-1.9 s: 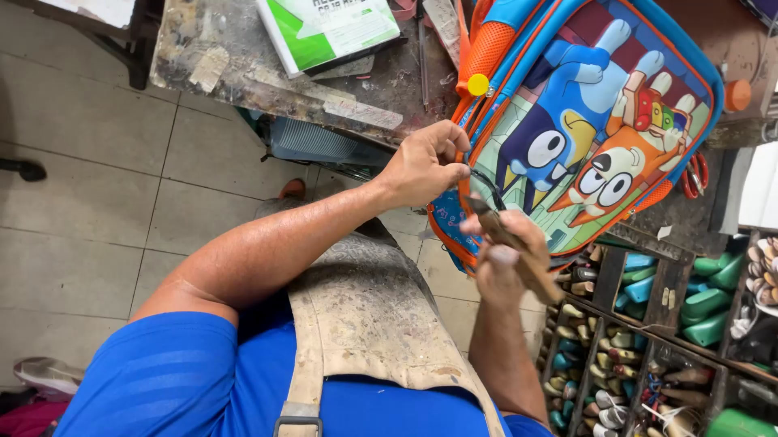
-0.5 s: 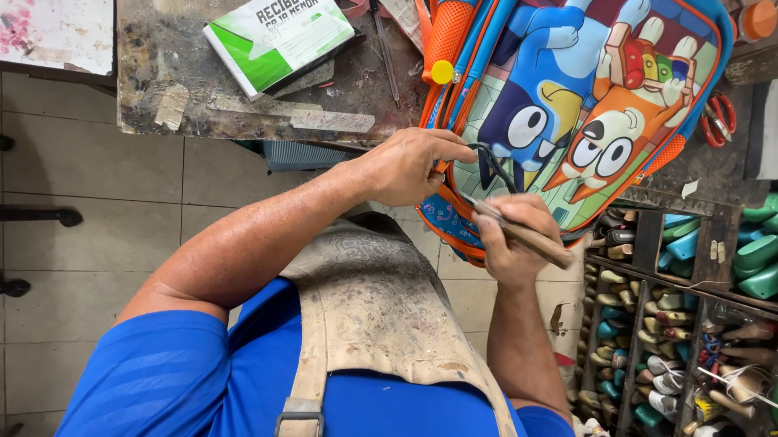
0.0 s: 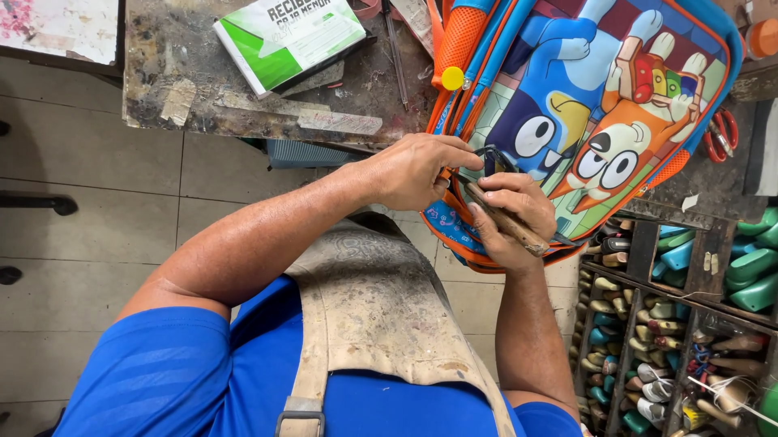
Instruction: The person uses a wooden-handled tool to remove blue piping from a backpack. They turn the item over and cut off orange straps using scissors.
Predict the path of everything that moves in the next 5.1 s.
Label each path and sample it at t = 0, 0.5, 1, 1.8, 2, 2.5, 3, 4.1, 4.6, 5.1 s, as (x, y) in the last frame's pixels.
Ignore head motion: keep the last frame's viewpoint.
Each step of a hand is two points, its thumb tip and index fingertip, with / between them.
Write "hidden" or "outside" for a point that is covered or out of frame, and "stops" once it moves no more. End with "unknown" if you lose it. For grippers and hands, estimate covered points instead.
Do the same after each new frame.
wooden-handled knife: (504, 221) (503, 219) (473, 161) (509, 134) (588, 196) (505, 212) (522, 184) (535, 128) (485, 167) (500, 153)
dark blue piping strip: (496, 157) (498, 155) (504, 157) (513, 161) (515, 162) (504, 142) hidden (487, 117) (461, 149) (461, 147)
left hand: (441, 178)/(484, 163) (439, 181)/(487, 158) (434, 181)/(463, 125) (446, 154)/(475, 146) (431, 156)/(476, 145) (434, 166)/(485, 142) (426, 165)/(484, 130) (438, 154)/(474, 143) (431, 149)/(445, 120) (435, 144)/(446, 131)
right hand: (470, 202)/(484, 198) (471, 197)/(484, 196) (479, 150)/(490, 162) (492, 127)/(515, 141) (615, 202)/(556, 173) (470, 184)/(473, 178) (508, 176)/(507, 187) (497, 126)/(537, 86) (457, 158)/(482, 147) (474, 152)/(481, 149)

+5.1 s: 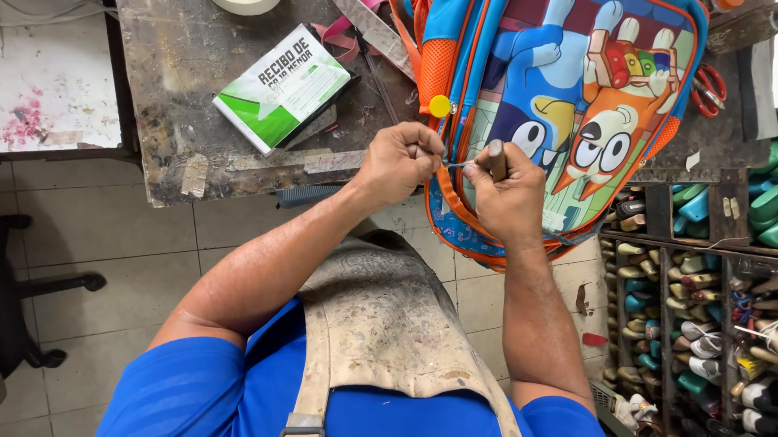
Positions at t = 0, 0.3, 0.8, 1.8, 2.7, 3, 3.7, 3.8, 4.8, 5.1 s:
wooden-handled knife: (497, 161) (490, 164) (508, 178) (518, 118) (497, 214) (513, 218) (497, 206) (493, 205) (510, 145) (510, 142)
dark blue piping strip: (459, 164) (454, 169) (456, 175) (490, 143) (522, 152) (521, 138) (535, 135) (535, 135) (546, 207) (551, 210)
left hand: (434, 164)/(441, 150) (439, 169)/(454, 163) (430, 170)/(431, 151) (427, 171)/(468, 163) (428, 175)/(478, 161) (421, 173)/(478, 147) (419, 178)/(486, 136) (419, 174)/(489, 132) (430, 155)/(439, 158) (431, 155)/(453, 175)
right hand: (472, 165)/(478, 161) (467, 168)/(472, 163) (472, 187)/(486, 173) (495, 132)/(524, 135) (460, 197)/(477, 194) (478, 190)/(483, 193) (461, 180)/(468, 181) (458, 181)/(466, 184) (471, 157)/(488, 162) (472, 154)/(487, 157)

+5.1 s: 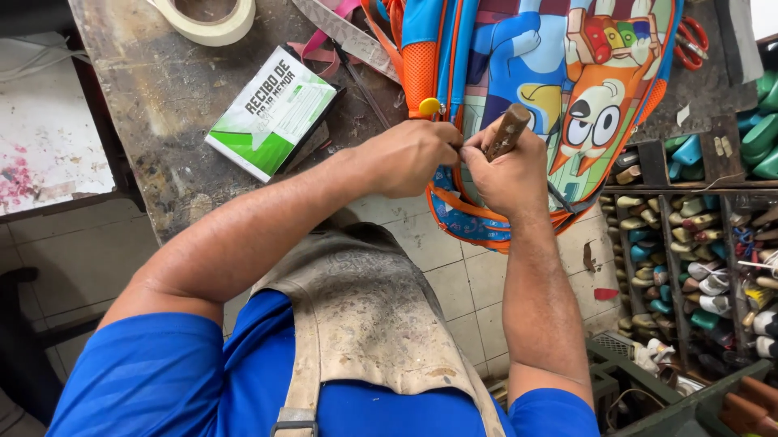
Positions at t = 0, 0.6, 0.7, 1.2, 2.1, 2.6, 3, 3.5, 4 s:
wooden-handled knife: (504, 134) (488, 220) (481, 218) (489, 224) (523, 115) (513, 93) (507, 198) (411, 247) (412, 219)
dark blue piping strip: (554, 194) (536, 141) (535, 142) (535, 138) (488, 127) (567, 157) (518, 122) (504, 153) (507, 150)
left hand: (428, 157)/(453, 172) (430, 166)/(468, 153) (429, 168)/(470, 155) (426, 166)/(472, 145) (414, 163)/(431, 129) (445, 134)/(452, 134) (434, 126)/(428, 100) (415, 135)/(406, 114) (423, 134)/(414, 109)
right hand: (469, 150)/(485, 153) (459, 203)/(469, 195) (453, 195)/(457, 189) (465, 189)/(462, 195) (472, 126)/(500, 128) (472, 107)/(497, 114) (470, 172)/(486, 193) (406, 211)/(424, 226) (433, 188)/(430, 211)

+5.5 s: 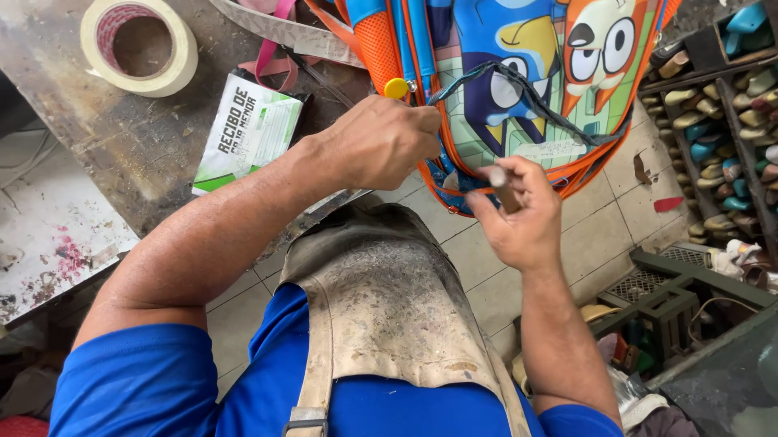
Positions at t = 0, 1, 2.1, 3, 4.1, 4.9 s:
wooden-handled knife: (503, 191) (480, 222) (452, 125) (406, 201) (484, 248) (436, 267)
blue and orange cartoon backpack: (535, 63) (537, 58) (535, 39) (512, 47) (520, 70) (520, 70)
small white tape scrap: hidden hidden hidden (359, 167) hidden (312, 283)
left hand: (421, 140)/(421, 159) (371, 173)/(379, 178) (367, 122)/(352, 132) (346, 172)/(348, 164) (239, 245)/(226, 242) (303, 315)/(249, 276)
right hand: (467, 191)/(492, 164) (444, 219)/(454, 219) (441, 141)/(444, 105) (385, 209)/(394, 204) (457, 257)/(466, 249) (407, 285)/(397, 266)

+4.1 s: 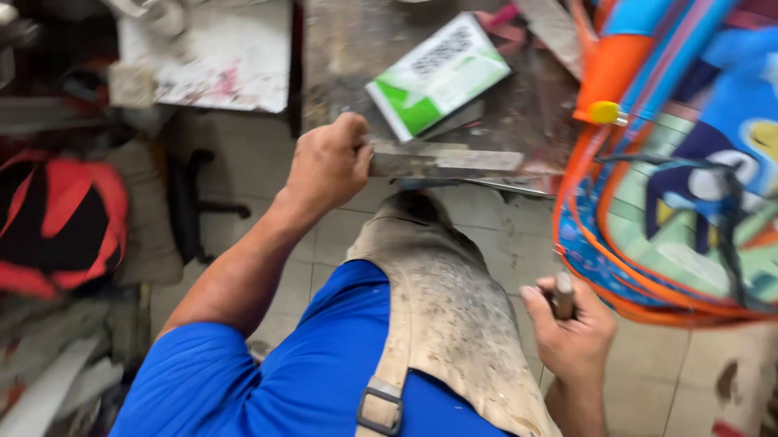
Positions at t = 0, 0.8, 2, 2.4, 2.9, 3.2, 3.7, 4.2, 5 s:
wooden-handled knife: (563, 297) (527, 272) (533, 138) (484, 176) (438, 234) (555, 319) (727, 371) (683, 297) (622, 177)
blue and orange cartoon backpack: (695, 158) (695, 158) (695, 158) (695, 158) (695, 158) (695, 158) (695, 158) (695, 158) outside
left hand: (364, 145)/(358, 134) (388, 225)/(379, 160) (284, 108)/(267, 59) (318, 111)/(316, 68) (421, 226)/(424, 223) (416, 176)/(422, 171) (408, 179)/(413, 119) (323, 96)/(346, 80) (534, 131)/(566, 118)
right hand: (530, 288)/(543, 287) (486, 269)/(494, 245) (493, 136)/(499, 128) (467, 174)/(458, 158) (416, 222)/(432, 221) (512, 298)/(524, 291) outside/(668, 326) (640, 272)/(639, 262) (584, 186)/(625, 143)

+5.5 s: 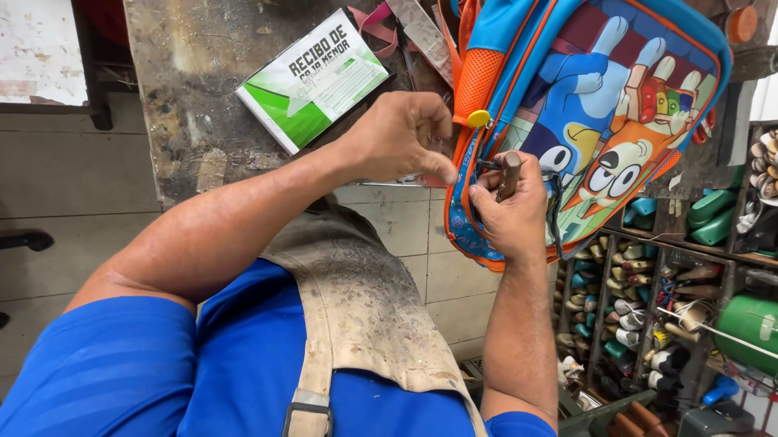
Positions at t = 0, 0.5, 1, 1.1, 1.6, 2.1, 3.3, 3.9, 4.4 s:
wooden-handled knife: (509, 176) (517, 176) (521, 174) (521, 173) (555, 156) (490, 179) (512, 195) (455, 255) (482, 254)
blue and orange cartoon backpack: (588, 127) (586, 126) (587, 127) (588, 128) (587, 128) (585, 130) (584, 143) (562, 168) (557, 182)
dark blue piping strip: (556, 185) (559, 182) (560, 181) (560, 184) (501, 154) (499, 152) (550, 239) (532, 241) (533, 243)
left hand: (453, 171)/(448, 136) (456, 158)/(464, 173) (471, 163)/(479, 132) (469, 163)/(476, 135) (473, 161)/(482, 152) (479, 142)/(482, 144) (483, 164)/(503, 178) (469, 165)/(483, 171) (472, 166)/(484, 172)
right hand: (474, 186)/(497, 157) (481, 187)/(505, 152) (483, 188)/(509, 153) (484, 186)/(510, 153) (516, 157)/(521, 149) (468, 183)/(501, 149) (468, 209)/(497, 183) (469, 245)/(473, 242) (474, 248)/(488, 239)

